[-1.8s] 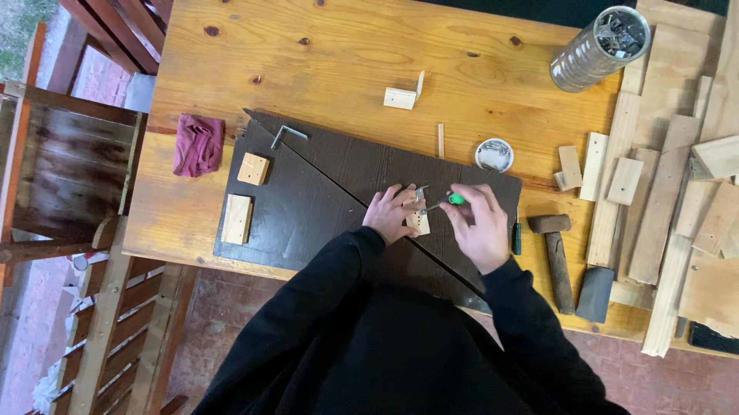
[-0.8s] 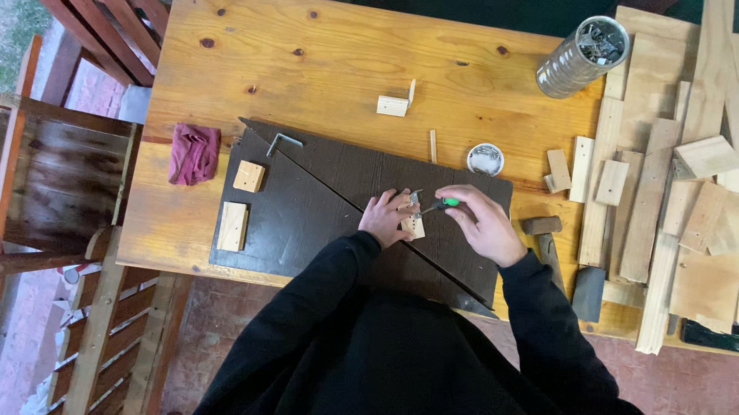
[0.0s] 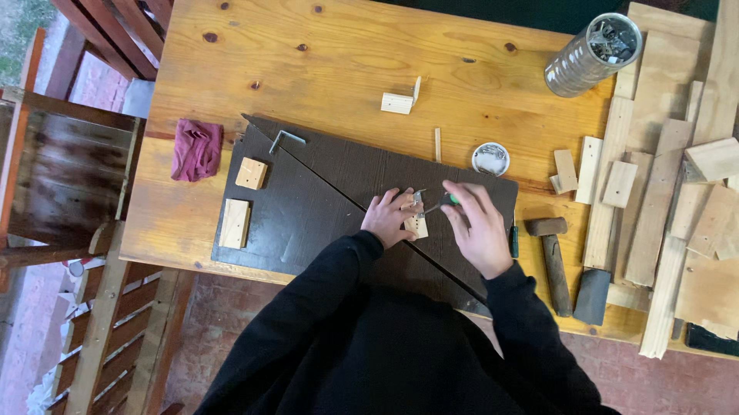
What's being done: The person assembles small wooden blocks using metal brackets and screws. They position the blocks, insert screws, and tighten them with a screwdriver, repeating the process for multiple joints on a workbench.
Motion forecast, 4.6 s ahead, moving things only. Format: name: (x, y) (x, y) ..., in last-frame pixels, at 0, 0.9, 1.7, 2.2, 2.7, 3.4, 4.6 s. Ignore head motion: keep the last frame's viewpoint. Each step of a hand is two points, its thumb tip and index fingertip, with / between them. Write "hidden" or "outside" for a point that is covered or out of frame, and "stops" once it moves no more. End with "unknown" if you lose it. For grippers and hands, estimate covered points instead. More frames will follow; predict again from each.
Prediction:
green and black long screwdriver: (442, 204) (458, 206) (450, 194) (445, 194) (448, 195) (438, 193) (434, 193)
right hand: (447, 205)/(446, 180) (455, 203)/(482, 198) (459, 197)/(458, 171) (448, 198)/(448, 177) (447, 195)/(452, 173) (436, 191)/(434, 161) (440, 196)/(433, 180)

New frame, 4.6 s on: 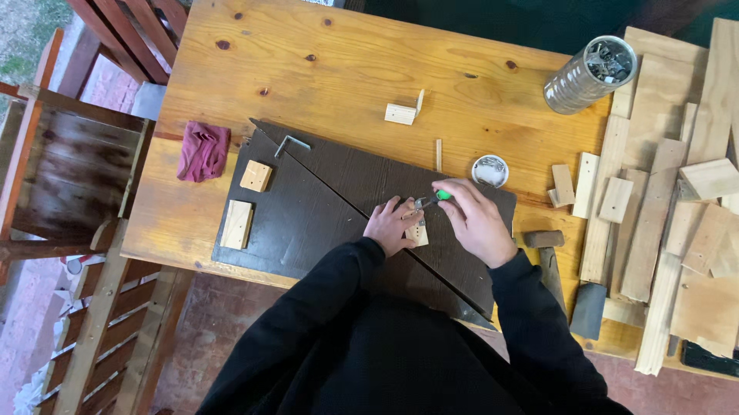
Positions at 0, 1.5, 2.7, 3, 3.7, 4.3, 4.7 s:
right hand: (440, 202)/(433, 185) (441, 205)/(427, 192) (440, 212)/(445, 195) (442, 197)/(445, 170) (448, 200)/(431, 173) (446, 202)/(430, 183) (441, 206)/(424, 185)

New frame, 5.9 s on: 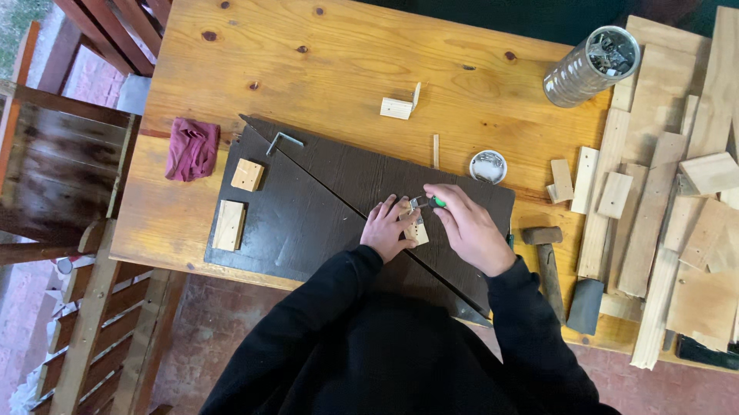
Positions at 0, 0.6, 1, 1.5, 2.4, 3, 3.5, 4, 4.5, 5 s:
green and black long screwdriver: (432, 203) (429, 226) (493, 246) (472, 245) (463, 239) (461, 229) stops
wooden block with metal bracket: (416, 226) (415, 227) (414, 226) (411, 223) (409, 223) (409, 223) (409, 222) (388, 217) (372, 218) (362, 216)
small square wooden block: (246, 175) (246, 175) (246, 175) (246, 175) (247, 176) (385, 219) (458, 227) (435, 227) (422, 224) (426, 228)
left hand: (413, 248)/(419, 213) (414, 246)/(420, 211) (411, 247)/(420, 213) (407, 243)/(413, 223) (256, 189)/(235, 174) (383, 237)/(377, 208) (408, 259)/(401, 197) (385, 239)/(384, 184) (360, 232)/(365, 187) (349, 225)/(349, 193)
right hand: (436, 208)/(425, 188) (432, 210)/(423, 194) (494, 232)/(507, 222) (461, 260)/(473, 245) (470, 247)/(474, 241) (439, 241)/(436, 231) (460, 238)/(471, 216) (440, 239)/(449, 226) (430, 235)/(434, 221) (434, 231)/(430, 220)

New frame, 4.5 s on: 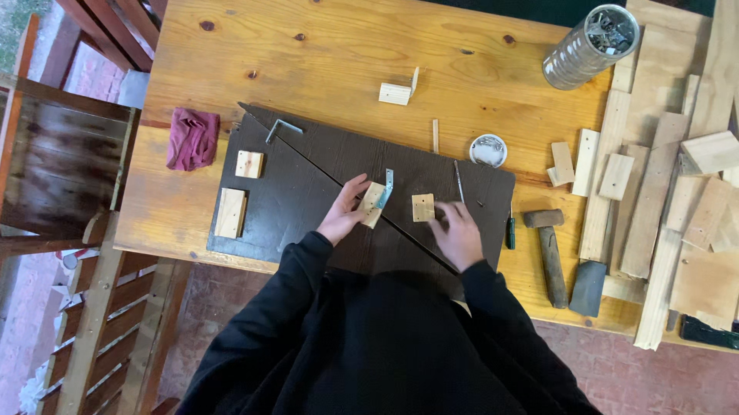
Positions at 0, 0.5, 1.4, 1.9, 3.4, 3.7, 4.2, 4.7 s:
small square wooden block: (423, 207) (428, 211) (424, 214) (432, 210) (413, 206) (409, 213) (407, 207) (404, 209)
left hand: (362, 218)/(365, 173) (350, 211)/(349, 180) (361, 201)/(364, 188) (366, 202)/(371, 192) (355, 193)/(358, 183) stops
right hand: (430, 219)/(434, 205) (435, 215)/(430, 204) (432, 220)/(434, 214) (428, 225)/(434, 193) (422, 220)/(425, 203) (418, 229)/(419, 217) (418, 216)/(425, 208) (400, 226)/(412, 202)

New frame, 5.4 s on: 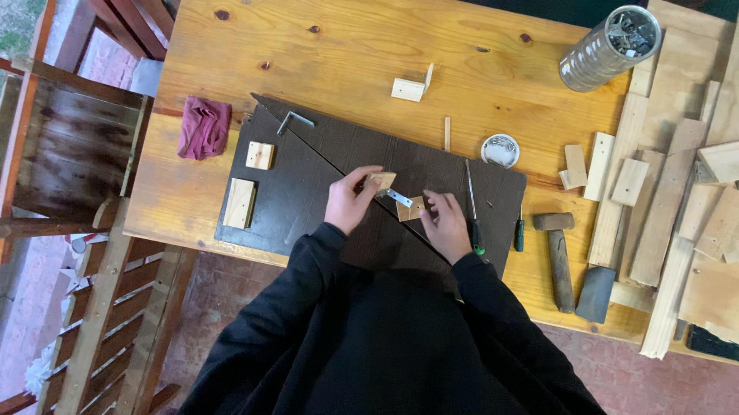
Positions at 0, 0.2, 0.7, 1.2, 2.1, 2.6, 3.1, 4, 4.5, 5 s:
wooden block with metal bracket: (380, 183) (405, 191) (456, 197) (438, 195) (432, 191) stops
left hand: (377, 181)/(381, 170) (411, 186)/(418, 180) (394, 210)/(399, 191) (410, 226)/(403, 201) (404, 218)/(405, 215) (404, 216)/(404, 216) (405, 218)/(403, 214) (412, 218)/(409, 217) (410, 218)/(412, 204) (409, 220)/(410, 203)
right hand: (423, 213)/(425, 192) (420, 206)/(424, 187) (449, 203)/(461, 202) (434, 202)/(445, 197) (430, 196)/(433, 188) stops

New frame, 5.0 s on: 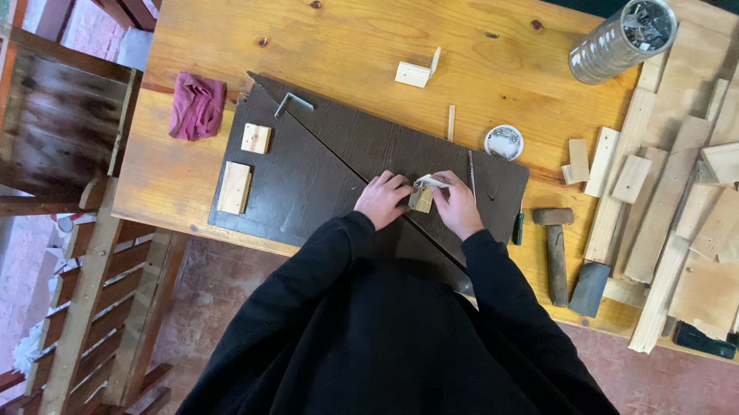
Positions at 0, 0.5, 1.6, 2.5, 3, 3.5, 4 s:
green and black long screwdriver: (473, 187) (473, 187) (479, 209) (451, 195) stops
right hand: (432, 187)/(431, 177) (446, 191)/(449, 176) (464, 223)/(472, 213) (480, 201)/(483, 197) (509, 143)/(509, 139) (504, 141)/(508, 140) (433, 212)/(432, 201)

